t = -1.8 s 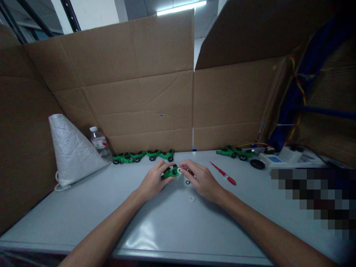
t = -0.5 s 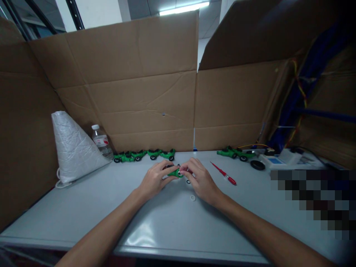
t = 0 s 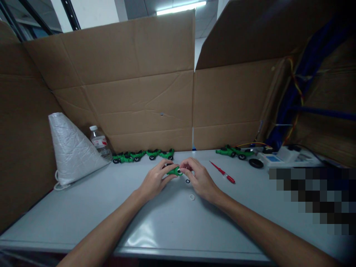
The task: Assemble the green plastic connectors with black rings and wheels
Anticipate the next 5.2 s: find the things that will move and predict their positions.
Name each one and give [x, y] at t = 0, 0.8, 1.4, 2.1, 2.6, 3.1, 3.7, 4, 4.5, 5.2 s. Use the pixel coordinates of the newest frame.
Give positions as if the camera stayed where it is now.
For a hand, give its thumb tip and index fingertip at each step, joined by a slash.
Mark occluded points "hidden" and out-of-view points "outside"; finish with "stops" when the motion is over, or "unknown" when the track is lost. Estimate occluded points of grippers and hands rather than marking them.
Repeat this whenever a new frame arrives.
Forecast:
green plastic connector: [174, 171] [175, 170] [176, 169] [175, 170] [174, 170] [174, 170] [178, 173] [178, 171] [178, 170] [181, 174]
right hand: [183, 168]/[182, 170] [183, 169]/[182, 169] [185, 169]/[185, 170] [183, 169]/[183, 170] [181, 168]/[181, 167] [181, 167]/[178, 160] [179, 170]/[179, 172] [181, 169]/[179, 171] [183, 171]/[177, 168] [182, 176]/[178, 171]

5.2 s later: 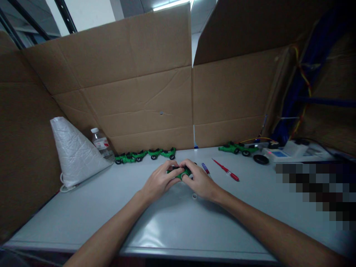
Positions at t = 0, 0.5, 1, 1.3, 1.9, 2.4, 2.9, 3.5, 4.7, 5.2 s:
green plastic connector: [182, 173] [183, 172] [178, 168] [175, 166] [176, 166] [175, 165] [172, 165] [170, 167] [169, 158] [174, 170]
black wheel: hidden hidden hidden hidden hidden hidden [193, 164] [194, 165] [192, 161] [184, 163]
white plastic ring: [182, 172] [182, 174] [178, 168] [175, 166] [176, 165] [175, 164] [172, 165] [174, 162] hidden hidden
left hand: [180, 180]/[184, 171] [179, 178]/[184, 168] [175, 173]/[179, 165] [173, 171]/[176, 162] [175, 171]/[176, 162] [173, 170]/[174, 161] [171, 170]/[173, 162] [172, 171]/[172, 164] [168, 160]/[166, 159] [177, 175]/[179, 168]
right hand: [184, 175]/[179, 170] [183, 173]/[178, 169] [181, 173]/[176, 162] [185, 168]/[179, 160] [182, 172]/[178, 163] [185, 171]/[181, 160] [193, 177]/[193, 178] [198, 169]/[193, 168] [186, 162]/[189, 160] [185, 169]/[182, 161]

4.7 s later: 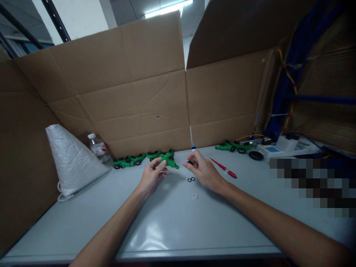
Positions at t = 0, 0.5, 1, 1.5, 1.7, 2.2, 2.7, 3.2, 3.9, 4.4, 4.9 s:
green plastic connector: [167, 161] [173, 172] [173, 175] [173, 174] [174, 175] [173, 175] [171, 173] [172, 173] [176, 175] [174, 175] [173, 176]
black wheel: [190, 162] [183, 165] [181, 173] [181, 172] [181, 173] [181, 172] [179, 171] [179, 171] [184, 174] [181, 173] [181, 173]
left hand: [167, 162]/[165, 162] [177, 177]/[178, 169] [178, 179]/[179, 171] [179, 179]/[179, 171] [180, 180]/[180, 172] [180, 180]/[180, 173] [177, 177]/[177, 170] [178, 178]/[178, 170] [181, 182]/[183, 172] stops
right hand: [184, 164]/[187, 161] [184, 170]/[181, 162] [182, 179]/[179, 173] [180, 177]/[180, 172] [179, 175]/[184, 175] [179, 175]/[186, 177] [181, 177]/[178, 169] [183, 169]/[181, 170] [185, 166]/[182, 167] [180, 176]/[184, 177] [180, 176]/[184, 178]

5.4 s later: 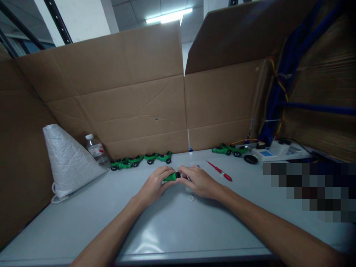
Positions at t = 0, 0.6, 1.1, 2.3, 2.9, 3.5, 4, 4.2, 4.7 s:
green plastic connector: [170, 177] [169, 176] [168, 170] [170, 173] [169, 171] [167, 168] [167, 168] [168, 168] [168, 170]
left hand: [176, 184]/[178, 175] [174, 182]/[176, 173] [173, 175]/[168, 165] [172, 170]/[171, 173] [171, 170]/[170, 172] [173, 171]/[168, 173] [175, 173]/[171, 171] [175, 173]/[171, 170] [171, 169]/[170, 171]
right hand: [177, 180]/[179, 179] [176, 182]/[176, 175] [179, 174]/[177, 168] [176, 183]/[177, 179] [175, 182]/[176, 177] [176, 179]/[178, 176] [175, 178]/[180, 181] stops

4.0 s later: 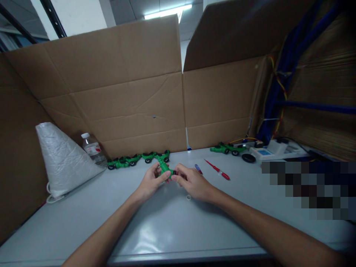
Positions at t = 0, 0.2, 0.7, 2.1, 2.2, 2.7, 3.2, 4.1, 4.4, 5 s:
green plastic connector: [164, 167] [165, 167] [165, 170] [167, 170] [166, 170] [166, 170] [168, 170] [159, 168] [159, 173] [159, 174]
black wheel: [174, 174] [175, 172] [175, 173] [176, 175] [174, 175] [176, 174] [176, 170] [165, 163] [166, 170] [166, 170]
left hand: [173, 172]/[168, 170] [172, 172]/[169, 169] [168, 168]/[167, 170] [169, 169]/[168, 170] [168, 168]/[168, 169] [169, 171]/[169, 170] [162, 163]/[165, 156] [157, 161]/[160, 161] [160, 162]/[163, 162] [162, 163]/[164, 160]
right hand: [173, 177]/[177, 181] [173, 176]/[177, 180] [171, 176]/[177, 182] [170, 180]/[174, 181] [171, 182]/[174, 180] [172, 175]/[177, 183] [176, 175]/[171, 168] [187, 204]/[189, 198] [179, 184]/[179, 187] [177, 175]/[177, 180]

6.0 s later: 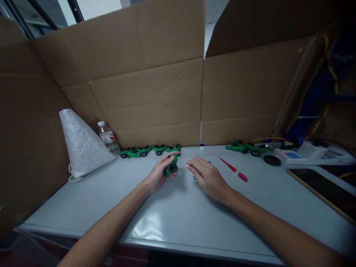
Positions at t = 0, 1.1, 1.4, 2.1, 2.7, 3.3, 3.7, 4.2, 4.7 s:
green plastic connector: [172, 164] [178, 160] [178, 160] [178, 158] [180, 159] [178, 160] [181, 159] [183, 161] [184, 165]
black wheel: [173, 168] [185, 168] [185, 168] [185, 168] [187, 169] [185, 162] [188, 164] [191, 163] [192, 166]
white plastic ring: hidden [186, 169] [186, 168] hidden hidden [186, 162] [188, 162] hidden hidden
left hand: [175, 157]/[180, 153] [184, 163]/[179, 153] [183, 163]/[178, 152] [184, 161]/[177, 149] [186, 164]/[180, 150] unknown
right hand: [190, 167]/[186, 170] [189, 170]/[188, 173] [190, 169]/[189, 172] [185, 167]/[184, 165] [186, 168]/[189, 168] [187, 163]/[187, 160] [190, 162]/[187, 158] [190, 161]/[185, 162] [190, 163]/[186, 166]

